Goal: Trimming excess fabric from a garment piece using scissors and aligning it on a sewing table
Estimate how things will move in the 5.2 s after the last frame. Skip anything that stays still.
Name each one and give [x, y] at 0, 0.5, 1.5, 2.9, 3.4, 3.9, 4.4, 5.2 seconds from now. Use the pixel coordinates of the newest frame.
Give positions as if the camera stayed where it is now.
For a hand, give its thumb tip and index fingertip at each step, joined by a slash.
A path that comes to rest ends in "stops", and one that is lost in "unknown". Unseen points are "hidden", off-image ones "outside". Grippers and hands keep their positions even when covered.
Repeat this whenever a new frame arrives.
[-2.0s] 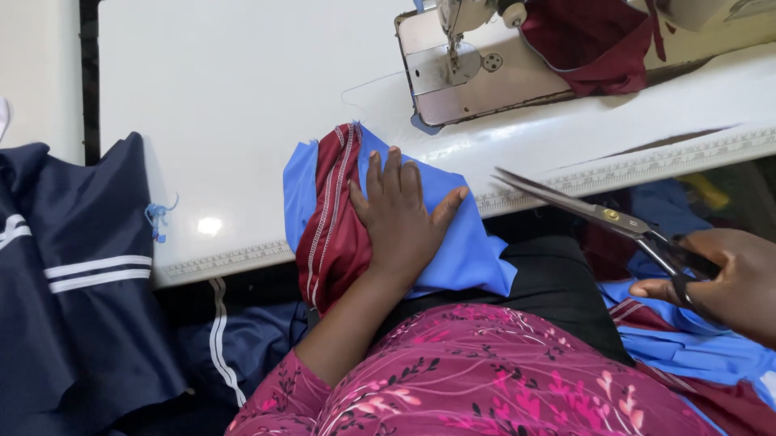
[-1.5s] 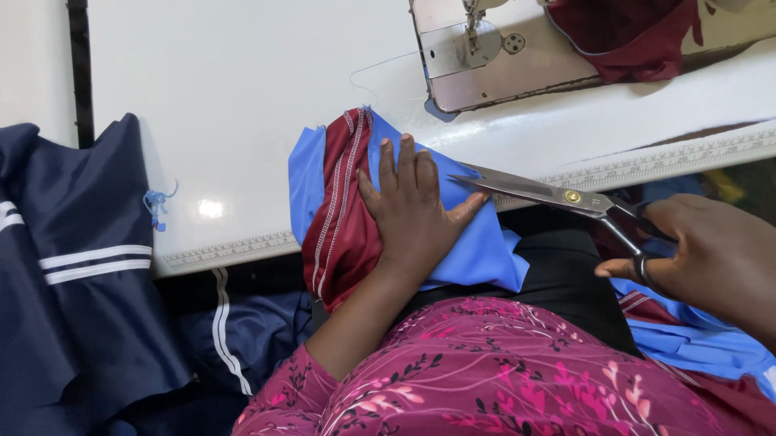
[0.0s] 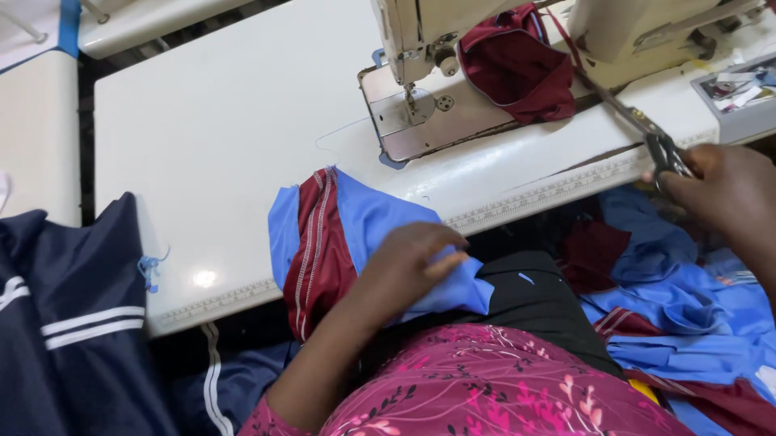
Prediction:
black-handled tailor's scissors: [647, 128] [611, 79] stops
light blue and maroon garment: [370, 248] [370, 255] [455, 280] [449, 300] [413, 243] [421, 260] stops
maroon collar band with blue piping: [514, 67] [514, 67] [514, 67] [514, 67] [488, 67] [542, 135] [468, 271] [453, 272]
left hand: [466, 258]/[466, 245] [314, 232]/[310, 234] [387, 269]/[396, 264] [339, 257]/[329, 268] [328, 174]/[325, 160] [428, 196]/[438, 175] [425, 262]/[417, 255] [408, 251]/[402, 265]
right hand: [650, 176]/[682, 193] [459, 276]/[453, 296] [526, 254]/[535, 253] [509, 283]/[502, 272] [487, 37]/[500, 45] [595, 121]/[601, 96] [519, 270]/[495, 244] [445, 307]/[452, 249]

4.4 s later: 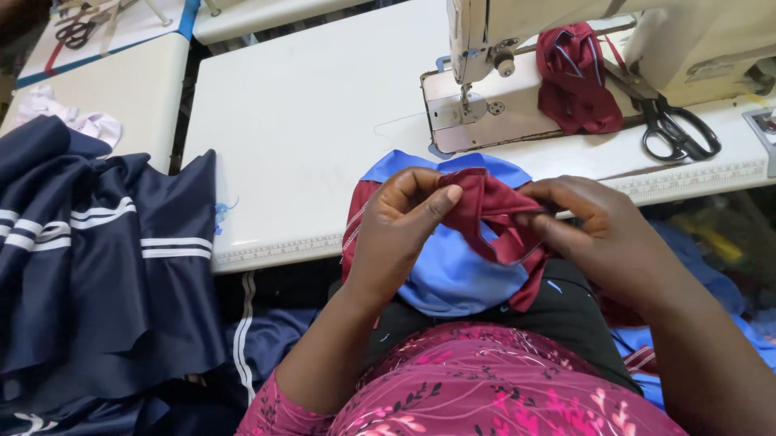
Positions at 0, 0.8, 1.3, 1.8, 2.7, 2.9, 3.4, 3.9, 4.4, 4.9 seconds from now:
maroon collar band with blue piping: [489, 214] [477, 217] [449, 227] [434, 220] [441, 237] [441, 239] [422, 212] [426, 209] [426, 238] [430, 237]
left hand: [455, 193]/[449, 190] [441, 193]/[434, 207] [445, 193]/[436, 206] [415, 169]/[421, 180] [440, 209]/[426, 219] [419, 213]/[430, 213] [412, 162]/[414, 167] [417, 167]/[411, 164] [418, 200]/[411, 200] [414, 205]/[412, 195]
right hand: [533, 223]/[515, 202] [465, 245]/[478, 196] [466, 201]/[465, 197] [455, 179]/[450, 179] [455, 204]/[449, 185] [452, 201]/[450, 200] [435, 167]/[448, 172] [446, 168]/[456, 170] [446, 198]/[459, 195] [457, 195]/[457, 204]

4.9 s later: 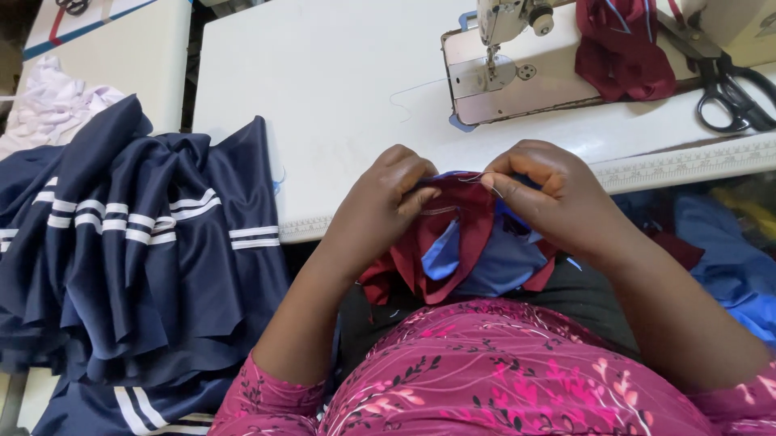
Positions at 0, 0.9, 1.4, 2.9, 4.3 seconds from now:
light blue and maroon garment: [479, 248] [462, 253] [392, 170] [410, 147] [412, 148]
maroon collar band with blue piping: [455, 224] [412, 213] [424, 86] [436, 50] [437, 47]
left hand: [439, 189]/[436, 176] [373, 183]/[375, 180] [423, 44]/[418, 44] [485, 112]/[496, 87] [473, 106]/[493, 82]
right hand: [490, 177]/[489, 188] [430, 188]/[443, 186] [462, 81]/[472, 92] [510, 93]/[509, 90] [518, 90]/[502, 75]

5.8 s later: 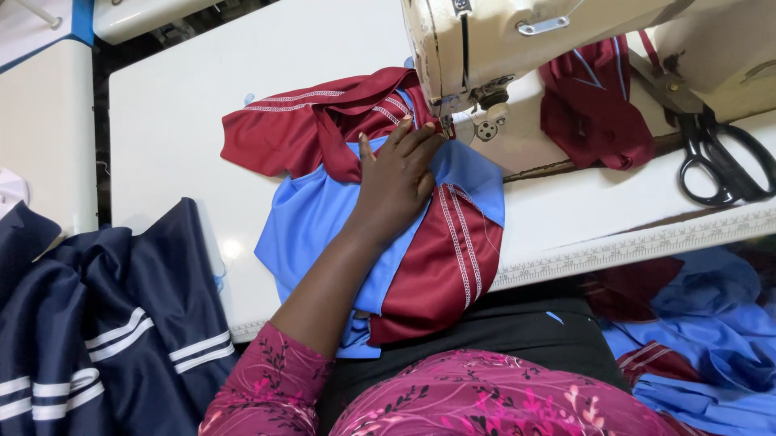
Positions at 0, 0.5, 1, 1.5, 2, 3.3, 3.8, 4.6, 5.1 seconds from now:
light blue and maroon garment: [370, 212] [367, 212] [363, 220] [341, 243] [335, 221] [346, 211] [346, 215] [349, 207] [340, 209]
maroon collar band with blue piping: [370, 111] [366, 111] [364, 118] [379, 138] [379, 138] [410, 157] [410, 153] [425, 153] [417, 150]
left hand: [424, 171]/[442, 140] [422, 170]/[440, 139] [436, 183]/[442, 168] [422, 205]/[408, 209] [450, 240]/[434, 237] [455, 213]/[459, 195] [405, 172]/[406, 161] [455, 210]/[460, 188] [446, 189]/[442, 176]

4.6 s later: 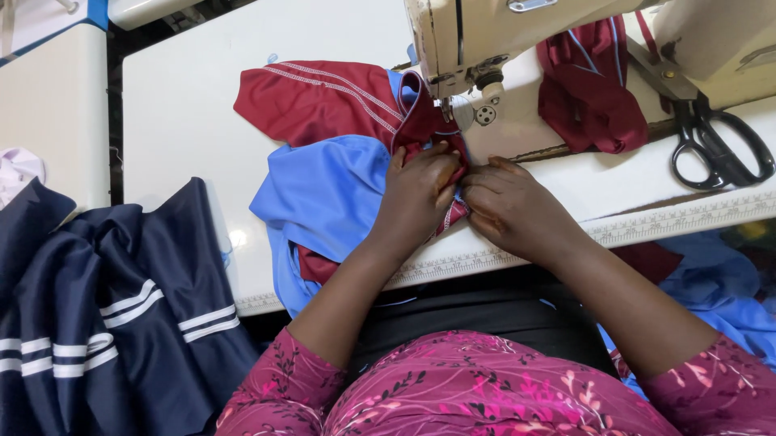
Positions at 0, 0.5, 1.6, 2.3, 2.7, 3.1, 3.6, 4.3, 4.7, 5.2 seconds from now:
light blue and maroon garment: [352, 182] [344, 184] [344, 232] [325, 243] [331, 243] [339, 241] [331, 235] [360, 219] [354, 214] [345, 212]
maroon collar band with blue piping: [424, 125] [417, 123] [396, 180] [403, 194] [372, 209] [362, 203] [413, 226] [463, 201] [450, 183] [445, 179]
left hand: [454, 187]/[460, 166] [446, 166]/[442, 154] [384, 227]/[359, 219] [406, 216]/[399, 208] [393, 188]/[381, 192] [389, 169]/[390, 173] [452, 299]/[409, 293] [483, 259]/[444, 251] [439, 229]/[429, 214] [441, 228]/[440, 207]
right hand: [465, 210]/[466, 201] [462, 204]/[461, 194] [455, 225]/[461, 202] [411, 237]/[398, 179] [437, 197]/[442, 163] [402, 233]/[406, 229] [463, 276]/[464, 269] [496, 276]/[494, 274] [470, 280]/[469, 278] [463, 279]/[463, 278]

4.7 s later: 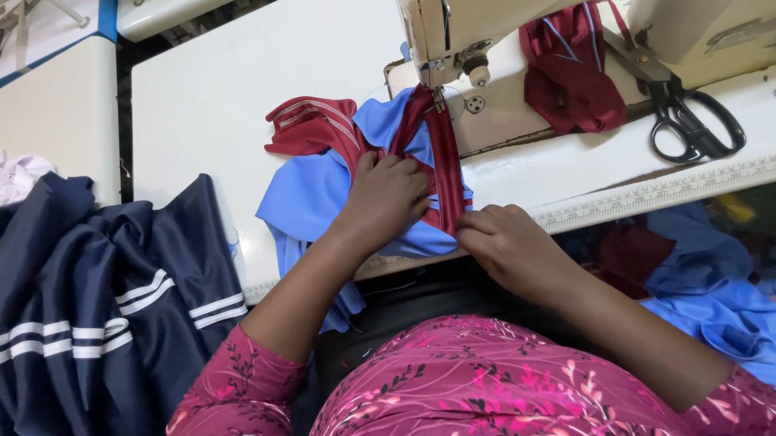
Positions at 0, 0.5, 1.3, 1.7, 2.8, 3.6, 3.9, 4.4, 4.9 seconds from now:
light blue and maroon garment: [349, 191] [341, 190] [327, 157] [327, 157] [335, 192] [328, 180] [327, 184] [321, 189] [333, 184]
maroon collar band with blue piping: [434, 151] [431, 149] [404, 90] [399, 90] [382, 123] [394, 149] [400, 146] [396, 153] [414, 151]
left hand: [430, 205]/[420, 192] [431, 203]/[430, 183] [435, 132]/[426, 108] [430, 127]/[406, 140] [356, 163]/[353, 169] [390, 200]/[395, 203] [403, 201]/[406, 205] [386, 195]/[392, 198] [427, 209]/[419, 212]
right hand: [459, 247]/[458, 246] [453, 248]/[453, 249] [447, 158]/[456, 165] [444, 150]/[460, 158] [444, 147]/[434, 113] [381, 242]/[388, 221] [431, 208]/[428, 195] [418, 163]/[416, 161] [442, 204]/[437, 201]

